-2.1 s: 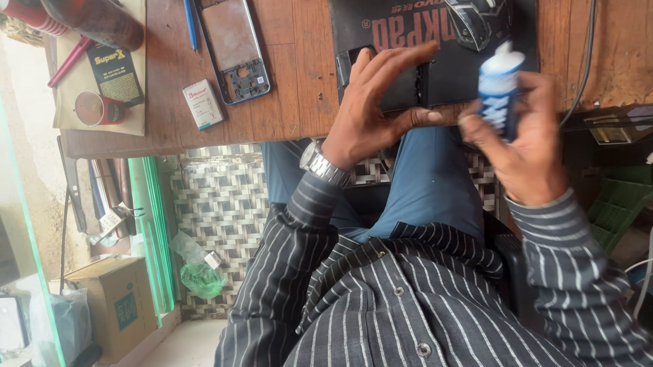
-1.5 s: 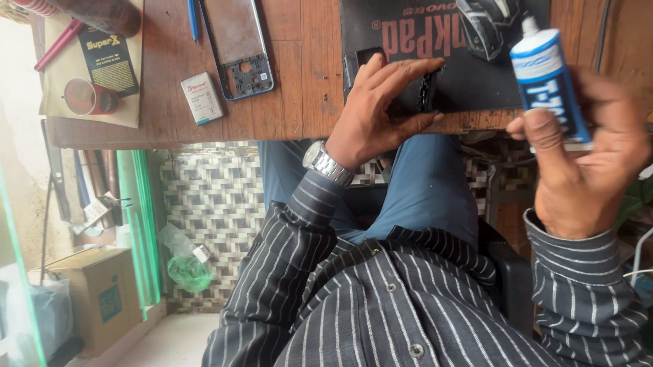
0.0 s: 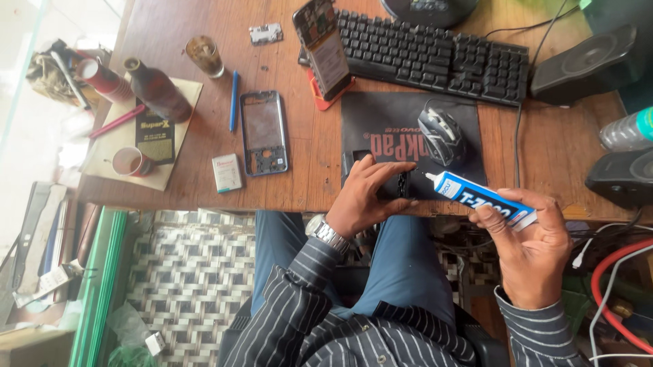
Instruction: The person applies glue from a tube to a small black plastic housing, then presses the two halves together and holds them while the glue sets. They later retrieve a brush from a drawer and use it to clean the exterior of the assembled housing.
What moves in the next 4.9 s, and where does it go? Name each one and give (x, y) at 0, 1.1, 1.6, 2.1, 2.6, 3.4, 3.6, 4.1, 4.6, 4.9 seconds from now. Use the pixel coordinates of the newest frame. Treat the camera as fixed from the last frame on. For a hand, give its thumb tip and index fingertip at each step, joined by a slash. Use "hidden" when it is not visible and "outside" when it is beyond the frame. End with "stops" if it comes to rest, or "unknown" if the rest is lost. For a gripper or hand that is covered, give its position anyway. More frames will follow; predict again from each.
right hand: (482, 212)/(501, 195) (477, 202)/(494, 192) (480, 204)/(500, 190) (476, 201)/(495, 192) stops

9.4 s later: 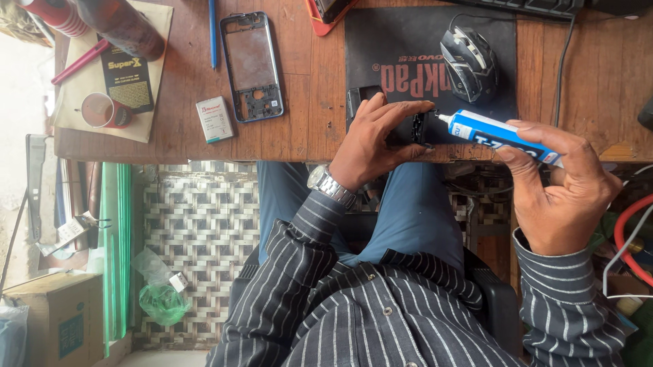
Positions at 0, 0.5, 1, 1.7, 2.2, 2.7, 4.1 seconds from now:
blue and white glue tube: (503, 139) (508, 143) (503, 168) stops
right hand: (499, 146)/(527, 132) (505, 149)/(534, 132) (502, 174)/(525, 159) stops

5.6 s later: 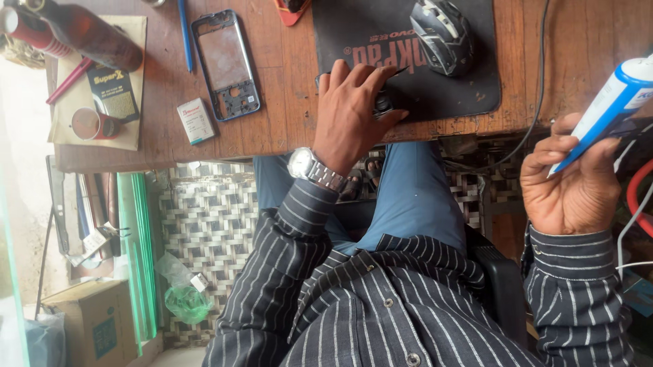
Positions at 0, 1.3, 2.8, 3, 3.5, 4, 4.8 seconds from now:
blue and white glue tube: (606, 110) (428, 177) (375, 189) (379, 192) (382, 199) (383, 199) (376, 198)
small white glue cap: hidden (366, 162) (420, 166) (435, 161) (413, 176) (411, 178) (412, 184)
left hand: (401, 114)/(391, 67) (359, 163)/(380, 159) (392, 189)/(378, 164) (407, 195)/(381, 170) (410, 196)/(388, 186) (412, 202)/(391, 186) (406, 202)/(380, 182)
right hand: (604, 150)/(591, 138) (393, 173)/(419, 195) (415, 175)/(423, 153) (433, 171)/(429, 156) (417, 180)/(411, 170) (416, 182)/(410, 170) (414, 187)/(411, 177)

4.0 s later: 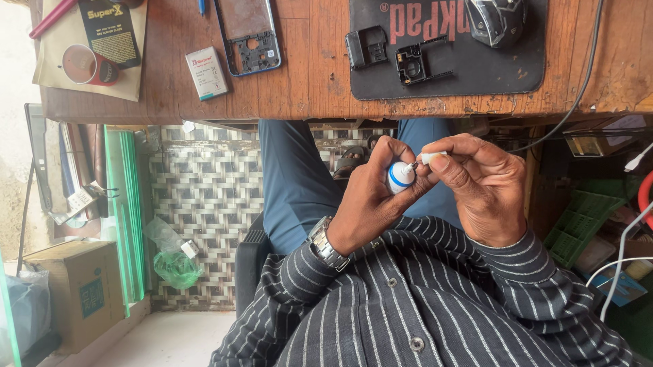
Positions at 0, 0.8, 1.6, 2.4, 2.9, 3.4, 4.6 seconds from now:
blue and white glue tube: (400, 177) (394, 175) (377, 147) (394, 131) (461, 83) (643, 28) hidden
black housing half with prongs: (413, 63) (413, 63) (413, 63) (413, 63) (413, 63) (413, 63) (481, 34)
short black housing half: (366, 47) (366, 47) (366, 47) (366, 47) (366, 47) (366, 47) (369, 61)
left hand: (432, 182)/(409, 164) (425, 182)/(400, 158) (419, 138)/(439, 97) (436, 138)/(460, 112) (442, 112)/(497, 93) (362, 78)/(347, 19) (379, 82)/(358, 11)
right hand: (438, 162)/(433, 148) (437, 167)/(435, 156) (438, 161)/(456, 135) (458, 143)/(444, 145) (529, 113)/(519, 122) (645, 58)/(645, 51) (475, 63)/(496, 20)

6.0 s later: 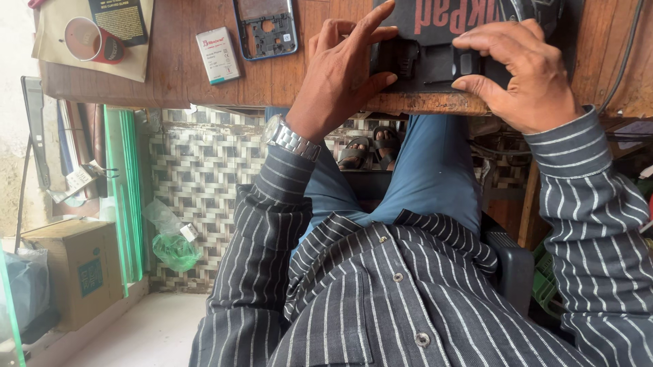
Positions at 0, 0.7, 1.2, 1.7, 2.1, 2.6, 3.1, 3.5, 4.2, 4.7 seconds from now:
right hand: (456, 88)/(466, 47) (454, 82)/(481, 51) unknown

